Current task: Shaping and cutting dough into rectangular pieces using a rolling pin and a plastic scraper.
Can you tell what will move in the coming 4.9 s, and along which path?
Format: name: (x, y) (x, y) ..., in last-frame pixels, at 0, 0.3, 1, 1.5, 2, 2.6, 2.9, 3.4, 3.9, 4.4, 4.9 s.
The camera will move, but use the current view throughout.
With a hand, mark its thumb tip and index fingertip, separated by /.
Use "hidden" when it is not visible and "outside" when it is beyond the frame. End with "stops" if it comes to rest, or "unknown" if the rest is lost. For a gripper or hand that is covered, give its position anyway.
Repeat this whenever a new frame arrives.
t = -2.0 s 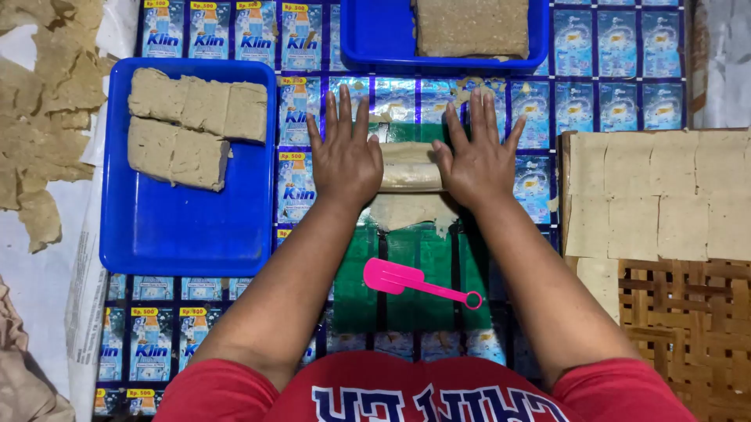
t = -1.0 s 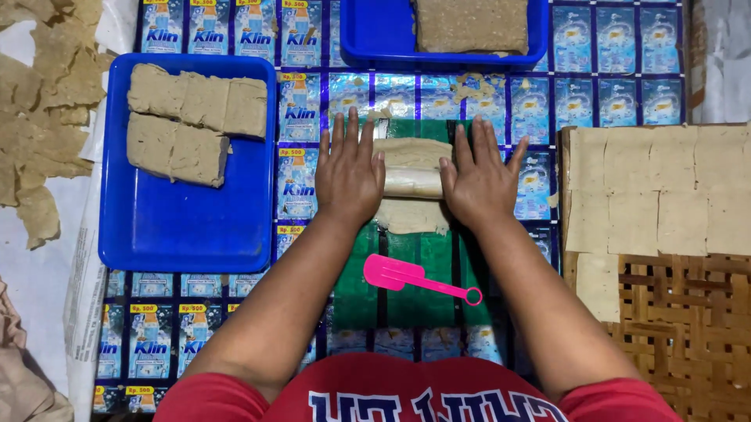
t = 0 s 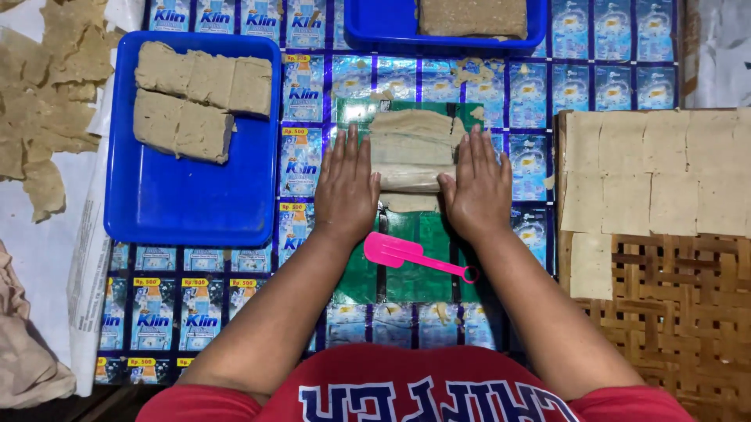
wooden rolling pin: (413, 179) (424, 204) (423, 150) (420, 156) (335, 154) stops
pink plastic scraper: (414, 257) (414, 257) (414, 257) (414, 257) (422, 268) (456, 235) (455, 217) (456, 174) (398, 227) (390, 220) (389, 183)
left hand: (376, 172)/(364, 136) (377, 235)/(367, 194) (391, 110)/(374, 72) (385, 178)/(381, 144) (342, 206)/(316, 171) (346, 212)/(345, 188) stops
right hand: (442, 176)/(468, 136) (448, 235)/(471, 193) (448, 111)/(463, 73) (431, 213)/(438, 213) (426, 281)/(433, 279) (453, 232)/(466, 229) (453, 216)/(466, 211) (455, 178)/(468, 175) (403, 229)/(416, 223) (397, 223)/(411, 217) (399, 180)/(413, 175)

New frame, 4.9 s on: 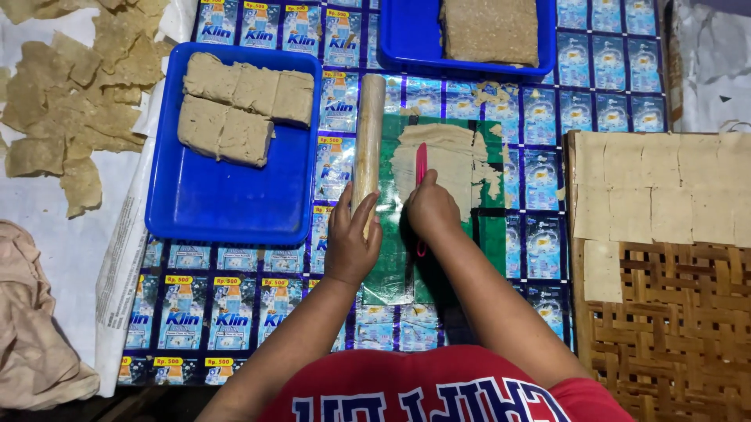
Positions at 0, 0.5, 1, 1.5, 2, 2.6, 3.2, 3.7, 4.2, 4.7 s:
pink plastic scraper: (421, 188) (498, 213) (503, 197) (475, 206) (530, 187) (515, 166) (481, 162) (496, 178) (517, 206) (484, 207)
right hand: (419, 188)/(431, 183) (502, 221)/(497, 211) (502, 201)/(512, 202) (472, 210)/(484, 210) (534, 192)/(535, 187) (511, 168)/(507, 167) (476, 167)/(475, 164) (494, 181)/(490, 178) (515, 207)/(510, 205) (477, 211)/(477, 207)

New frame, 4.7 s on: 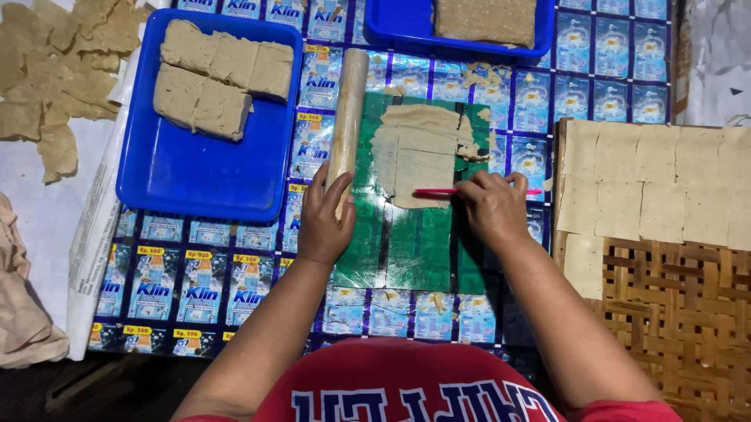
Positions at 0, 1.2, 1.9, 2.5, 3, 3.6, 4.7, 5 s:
pink plastic scraper: (468, 192) (413, 245) (487, 190) (477, 205) (496, 210) stops
thin rectangular dough piece: (424, 172) (424, 172) (448, 170) (380, 144) (476, 232) (663, 256) (649, 275) (634, 275)
left hand: (349, 200)/(350, 174) (353, 199)/(352, 174) (460, 201)/(443, 156) (381, 134)/(379, 128) (454, 203)/(478, 208) (540, 290)/(545, 259) (543, 291)/(548, 261) (524, 270)/(527, 252)
right hand: (458, 196)/(459, 192) (418, 255)/(405, 230) (478, 191)/(479, 186) (461, 214)/(462, 193) (523, 242)/(504, 229) (678, 276)/(684, 259) (667, 304)/(676, 289) (655, 299)/(693, 286)

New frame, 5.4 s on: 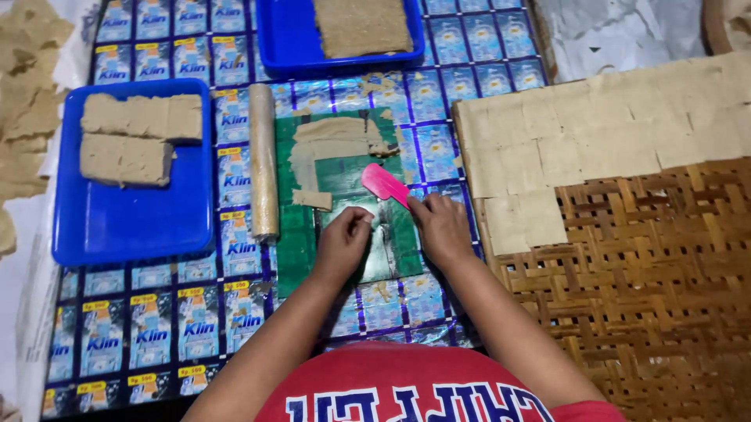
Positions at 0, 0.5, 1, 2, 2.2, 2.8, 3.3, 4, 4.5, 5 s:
wooden rolling pin: (263, 162) (263, 162) (263, 162) (263, 162) (263, 162) (263, 162) (263, 162) (260, 171) (335, 160) (336, 159)
pink plastic scraper: (401, 195) (342, 222) (351, 178) (370, 154) (397, 146) (362, 137) (354, 153) (301, 239) (273, 255) (273, 255)
sheet of beige dough: (330, 142) (330, 142) (336, 142) (324, 138) (320, 139) (316, 135) (311, 133) (281, 125) stops
left hand: (371, 223)/(376, 222) (298, 235)/(266, 214) (296, 234)/(266, 212) (293, 232)/(264, 206) (290, 203)/(285, 176) (294, 154)/(306, 133) (312, 177)/(316, 140) (259, 198)/(229, 161) (303, 165)/(308, 128) (290, 117)/(276, 82)
right hand: (413, 222)/(408, 201) (354, 241)/(335, 225) (357, 186)/(352, 176) (385, 182)/(380, 158) (406, 147)/(405, 138) (387, 149)/(360, 140) (370, 189)/(355, 160) (326, 241)/(307, 219) (345, 117)/(359, 127) (353, 120)/(350, 87)

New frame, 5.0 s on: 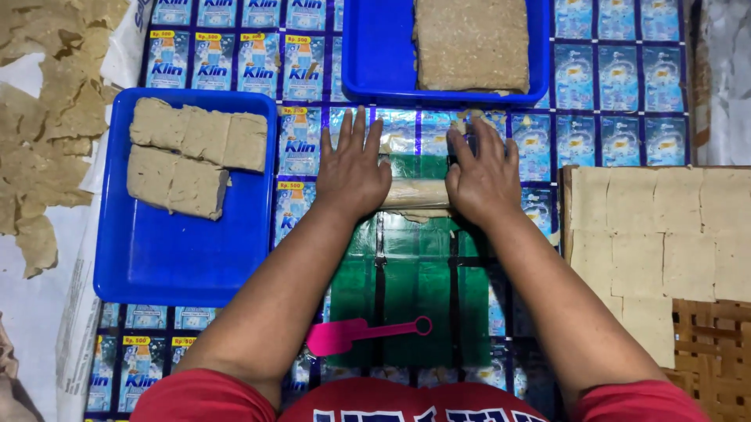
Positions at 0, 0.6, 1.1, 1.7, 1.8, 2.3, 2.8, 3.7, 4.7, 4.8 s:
wooden rolling pin: (418, 193) (411, 211) (416, 193) (411, 209) (413, 217) (415, 251) (415, 207) (415, 252) (411, 230) (411, 239)
left hand: (386, 160)/(376, 118) (380, 201)/(372, 165) (379, 165)/(375, 128) (379, 197)/(375, 166) (379, 211)/(375, 178) (379, 275)/(375, 236) (378, 183)/(370, 154) (372, 276)/(368, 237) (372, 230)/(366, 197) (371, 254)/(367, 219)
right hand: (454, 169)/(455, 132) (436, 212)/(461, 169) (446, 171)/(456, 132) (437, 203)/(465, 168) (438, 218)/(467, 180) (445, 284)/(469, 243) (446, 188)/(465, 155) (445, 285)/(464, 242) (444, 230)/(457, 191) (444, 251)/(459, 211)

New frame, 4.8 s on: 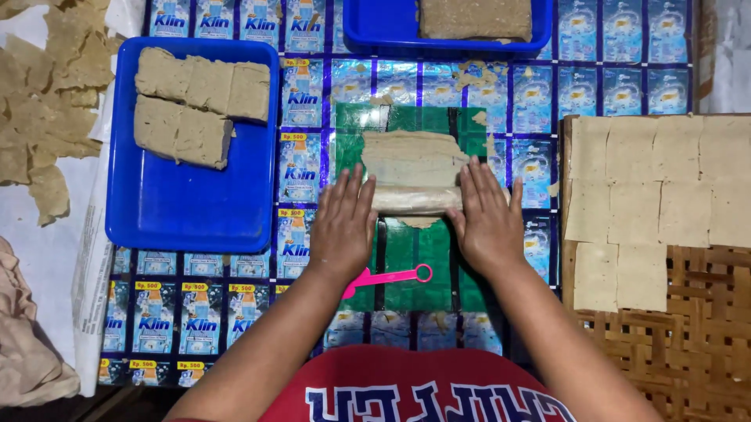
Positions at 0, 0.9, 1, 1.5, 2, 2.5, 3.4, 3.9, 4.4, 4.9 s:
wooden rolling pin: (415, 200) (420, 141) (420, 137) (417, 169) (396, 173) (368, 178) (341, 171) stops
pink plastic scraper: (373, 279) (373, 279) (373, 279) (373, 279) (376, 281) (436, 259) (464, 235) (465, 205) (454, 191) (406, 230)
left hand: (375, 212)/(371, 176) (381, 95)/(367, 50) (381, 83)/(365, 35) (388, 166)/(380, 124) (368, 213)/(348, 181) (356, 228)/(340, 195) (352, 226)/(349, 206) stops
right hand: (449, 210)/(466, 168) (450, 91)/(470, 44) (450, 76)/(470, 30) (449, 160)/(461, 119) (384, 293)/(378, 275) (437, 276)/(450, 270) (459, 249)/(469, 245) (459, 223)/(477, 195) (449, 209)/(466, 183) (403, 250)/(420, 219)

